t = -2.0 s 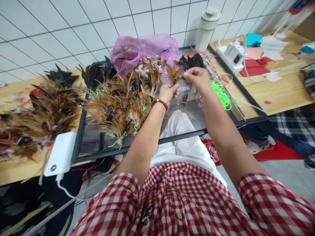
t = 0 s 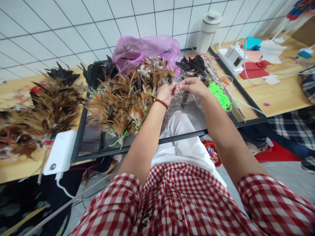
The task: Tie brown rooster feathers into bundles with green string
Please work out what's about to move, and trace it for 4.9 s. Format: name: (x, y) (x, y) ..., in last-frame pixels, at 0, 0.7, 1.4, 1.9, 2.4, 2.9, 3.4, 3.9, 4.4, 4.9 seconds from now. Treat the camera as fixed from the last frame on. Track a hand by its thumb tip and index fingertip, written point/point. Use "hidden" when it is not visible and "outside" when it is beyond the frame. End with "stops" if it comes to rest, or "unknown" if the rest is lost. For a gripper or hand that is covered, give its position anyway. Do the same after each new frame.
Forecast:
brown feather bundle: (168, 76) (173, 76) (161, 73) (164, 74) (176, 78) (164, 75) (171, 76) (176, 77) (168, 74) (169, 74)
left hand: (177, 81)/(176, 85) (178, 85)/(178, 89) (168, 80)/(169, 84) (170, 82)/(171, 85) (177, 87)/(178, 91) (170, 83)/(171, 86) (176, 85)/(176, 89) (178, 87)/(179, 90) (173, 83)/(174, 86) (174, 82)/(175, 86)
right hand: (177, 87)/(179, 87) (180, 81)/(178, 83) (185, 85)/(180, 86) (182, 83)/(179, 85) (178, 84)/(177, 85) (181, 94)/(178, 94) (181, 86)/(177, 87) (182, 84)/(178, 85) (198, 71)/(196, 75) (190, 85)/(189, 87)

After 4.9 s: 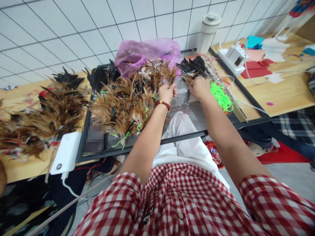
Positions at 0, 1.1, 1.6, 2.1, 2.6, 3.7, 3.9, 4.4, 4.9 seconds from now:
left hand: (175, 83)/(175, 87) (179, 81)/(180, 83) (179, 81)/(179, 85) (178, 81)/(177, 85) (173, 79)/(172, 80) (182, 80)/(179, 84) (181, 82)/(179, 85) (178, 78)/(175, 82) (176, 78)/(174, 83)
right hand: (190, 86)/(189, 87) (179, 74)/(180, 78) (176, 77)/(181, 81) (201, 66)/(199, 67) (192, 93)/(199, 90) (182, 78)/(187, 77) (179, 81)/(184, 80) (178, 85)/(180, 81) (179, 79)/(182, 77)

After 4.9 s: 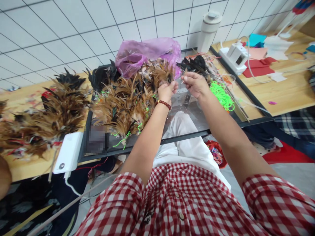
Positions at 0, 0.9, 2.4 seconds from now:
brown feather bundle: (167, 75) (173, 78) (174, 79)
left hand: (177, 77)/(175, 83) (181, 86)/(181, 89) (183, 85)/(181, 89)

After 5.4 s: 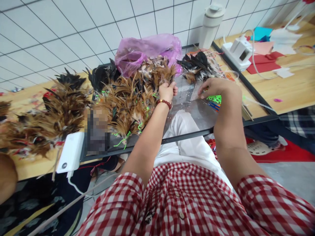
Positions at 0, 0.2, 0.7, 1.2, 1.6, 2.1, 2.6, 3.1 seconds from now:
brown feather bundle: (167, 74) (170, 74) (174, 75) (170, 75) (178, 76) (168, 76) (173, 75) (182, 78)
left hand: (174, 82)/(175, 86) (178, 81)/(178, 85) (182, 82)/(182, 86) (180, 80)/(180, 84) (186, 84)/(183, 88) (178, 81)/(178, 85) (180, 81)/(181, 85) (184, 87)/(184, 90)

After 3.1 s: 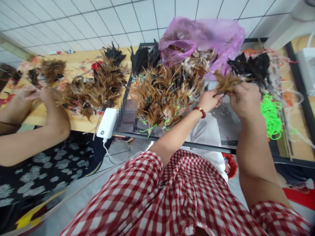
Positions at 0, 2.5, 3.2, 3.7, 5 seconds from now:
brown feather bundle: (225, 84) (209, 78) (207, 77) (206, 77) (204, 78)
left hand: (222, 94)/(222, 98) (217, 87)/(217, 90) (218, 83)/(215, 89) (218, 82)/(215, 88) (216, 81)/(215, 87)
right hand: (226, 92)/(225, 91) (268, 94)/(267, 91) (290, 99)/(288, 98) (237, 79)/(236, 80) (223, 90)/(217, 90)

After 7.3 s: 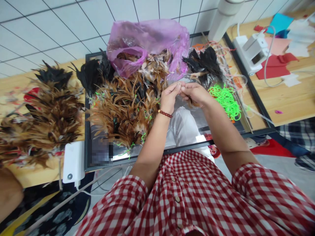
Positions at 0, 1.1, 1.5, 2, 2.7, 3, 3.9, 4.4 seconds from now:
brown feather bundle: (188, 98) (184, 104) (180, 103) (181, 102) (182, 105) (184, 105) stops
piece of green string: hidden hidden hidden (268, 63) (190, 90) (191, 89) (195, 92) (195, 93)
left hand: (180, 81)/(179, 81) (189, 83)/(187, 90) (183, 84)/(183, 90) (185, 82)/(184, 88) (192, 89)/(190, 94) (194, 88)/(192, 94) (198, 92)/(195, 97) (195, 91)/(195, 98)
right hand: (173, 87)/(182, 93) (229, 79)/(226, 79) (237, 88)/(233, 85) (237, 75)/(230, 72) (193, 91)/(189, 90) (193, 92)/(188, 92) (195, 91)/(192, 88) (197, 93)/(194, 90)

